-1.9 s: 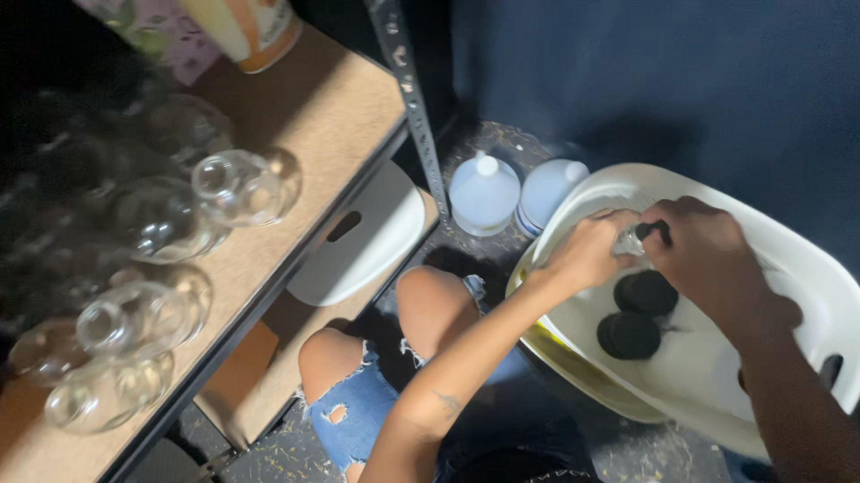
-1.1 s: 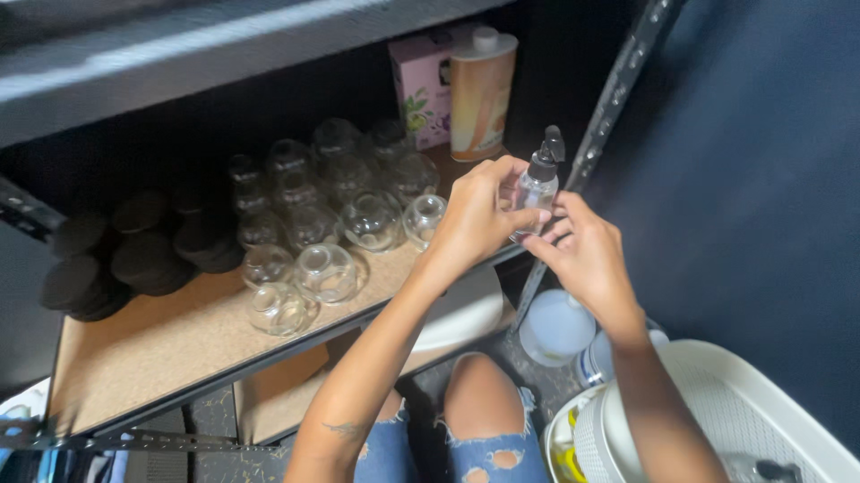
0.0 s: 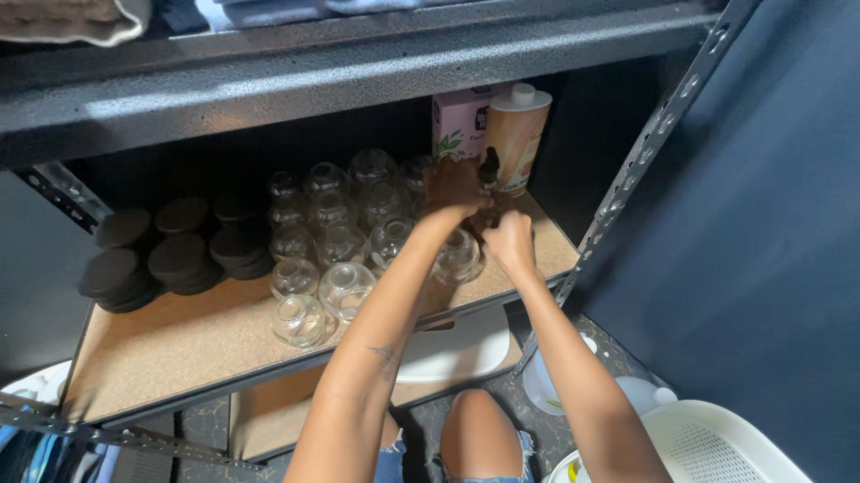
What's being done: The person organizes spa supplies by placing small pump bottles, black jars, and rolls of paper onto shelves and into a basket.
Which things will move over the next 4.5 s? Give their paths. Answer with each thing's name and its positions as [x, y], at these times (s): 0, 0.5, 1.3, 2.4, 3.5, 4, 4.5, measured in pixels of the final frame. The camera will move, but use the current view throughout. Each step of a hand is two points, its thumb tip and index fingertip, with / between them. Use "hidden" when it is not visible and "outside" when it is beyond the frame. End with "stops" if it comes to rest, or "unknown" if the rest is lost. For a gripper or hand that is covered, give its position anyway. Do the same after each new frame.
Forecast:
small clear pump bottle: hidden hidden outside outside [528, 205] [514, 184] [511, 183]
left hand: [491, 198]/[476, 184] [508, 209]/[478, 183] outside outside [528, 220]/[515, 209] [519, 206]/[514, 206] [520, 209]/[507, 204]
right hand: [488, 226]/[490, 228] [488, 234]/[507, 218] outside outside [515, 221]/[534, 204] [515, 200]/[518, 181] [513, 199]/[517, 178]

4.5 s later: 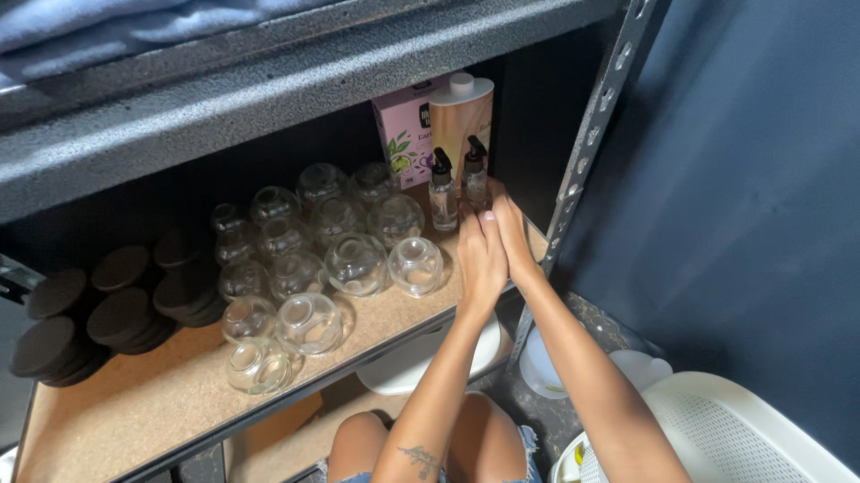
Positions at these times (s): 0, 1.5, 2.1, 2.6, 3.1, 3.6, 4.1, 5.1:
small clear pump bottle: hidden outside [776, 482] [636, 346] [488, 230] [468, 202] [463, 203] [453, 222]
left hand: [484, 208]/[473, 203] outside outside/[802, 461] [658, 370]/[643, 322] [503, 248]/[470, 216] [475, 230]/[447, 208] [470, 231]/[443, 211] [642, 370]/[670, 350]
right hand: [480, 196]/[480, 173] outside outside [653, 379]/[692, 314] [488, 255]/[497, 223] [461, 229]/[473, 203] [457, 230]/[471, 204] [651, 399]/[663, 357]

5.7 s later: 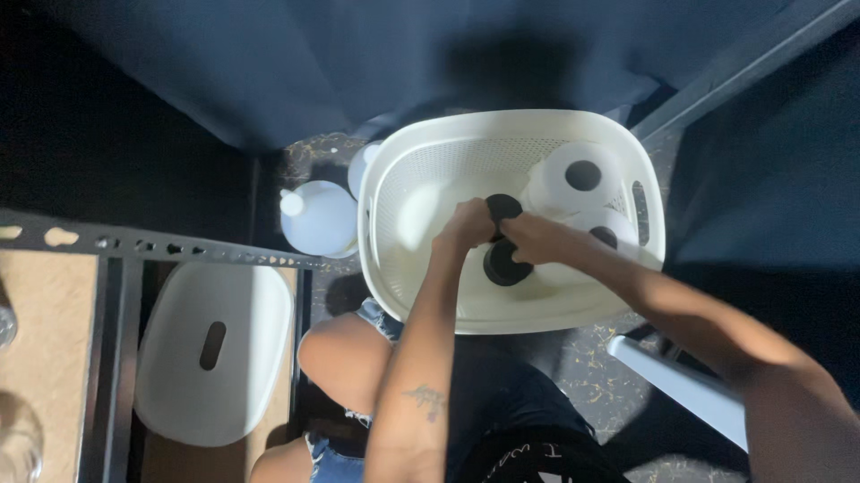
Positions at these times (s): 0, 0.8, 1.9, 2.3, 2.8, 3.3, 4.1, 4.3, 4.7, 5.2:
round black disc: [507, 263] [483, 256] outside outside outside outside outside outside outside outside
left hand: [484, 225]/[487, 229] [471, 259]/[475, 230] outside outside outside outside outside outside outside outside/[310, 448]
right hand: [511, 253]/[497, 227] [499, 278]/[467, 226] outside outside outside outside outside outside outside [376, 465]/[354, 383]

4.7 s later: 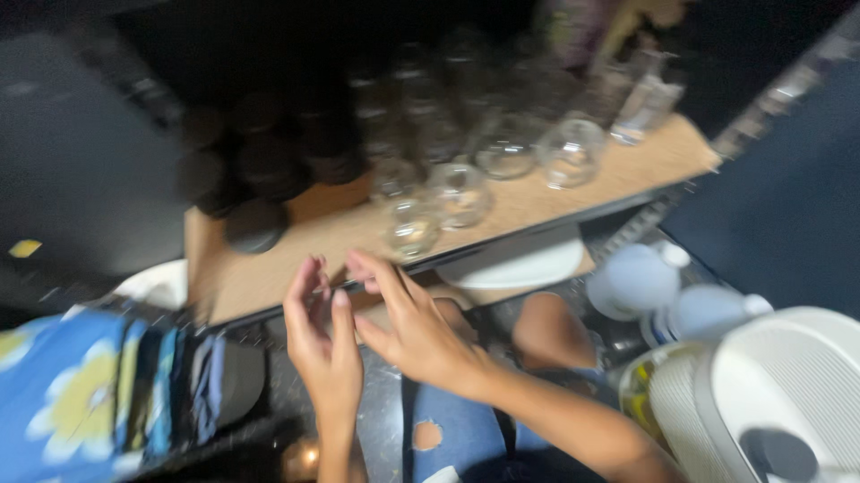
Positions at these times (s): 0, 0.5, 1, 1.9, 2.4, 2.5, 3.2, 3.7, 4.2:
round black disc: [779, 459] [779, 459] [779, 459] [811, 463] [827, 413] [816, 389] [420, 316] [231, 255] [224, 235]
left hand: [337, 297]/[310, 264] [777, 411]/[797, 374] [766, 437]/[793, 419] [787, 464]/[785, 438] [815, 436]/[814, 376] [808, 427]/[797, 348] [431, 363]/[383, 300] [254, 287]/[194, 254] [237, 257]/[185, 223]
right hand: [354, 318]/[353, 256] [726, 427]/[773, 384] [818, 455]/[855, 476] [806, 461]/[836, 478] [800, 441]/[845, 420] [782, 426]/[828, 392] [448, 351]/[451, 269] [266, 279]/[274, 215] [255, 255]/[260, 202]

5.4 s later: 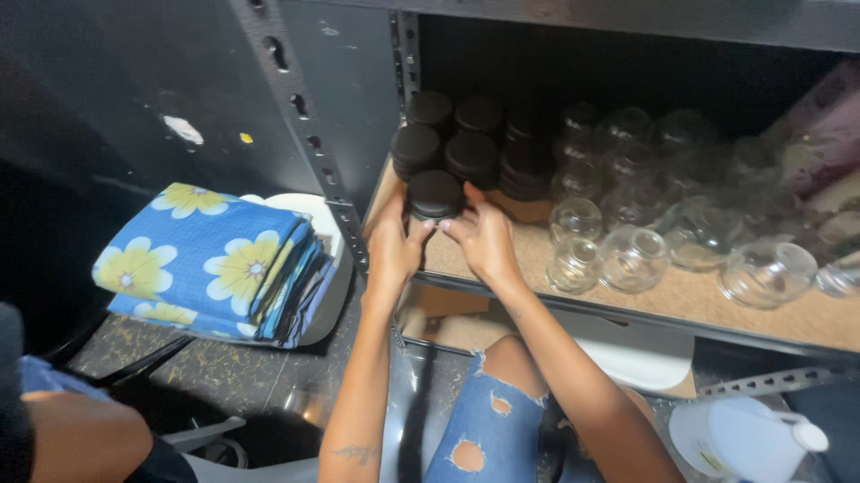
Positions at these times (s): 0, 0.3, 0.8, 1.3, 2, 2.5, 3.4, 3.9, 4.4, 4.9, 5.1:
round black disc: hidden hidden outside outside outside outside [651, 367] [458, 210] [436, 181] stops
left hand: [432, 221]/[405, 179] [504, 302]/[487, 252] outside outside outside outside [630, 400]/[634, 322] [443, 237]/[427, 190] [424, 202]/[409, 161] stops
right hand: [440, 224]/[462, 184] [511, 301]/[531, 258] outside outside outside outside [627, 410]/[669, 331] [447, 241]/[486, 186] [426, 208]/[458, 168] [420, 207]/[459, 169] [420, 204]/[459, 167]

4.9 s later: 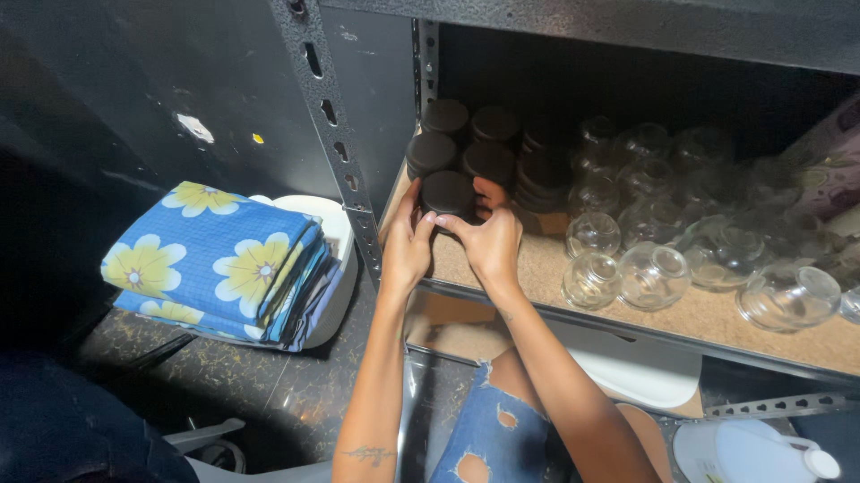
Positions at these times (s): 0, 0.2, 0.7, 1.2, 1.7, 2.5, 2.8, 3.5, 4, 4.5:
round black disc: hidden hidden hidden outside outside outside outside outside [691, 394] [486, 246]
left hand: [433, 211]/[419, 175] [434, 210]/[419, 174] [477, 263]/[462, 222] [726, 477]/[734, 421] outside outside outside outside [686, 394]/[679, 350] [461, 260]/[456, 236]
right hand: [433, 218]/[473, 181] [434, 216]/[474, 180] [488, 266]/[516, 224] [716, 471]/[749, 437] outside outside outside outside [661, 438]/[735, 364] [473, 277]/[517, 229]

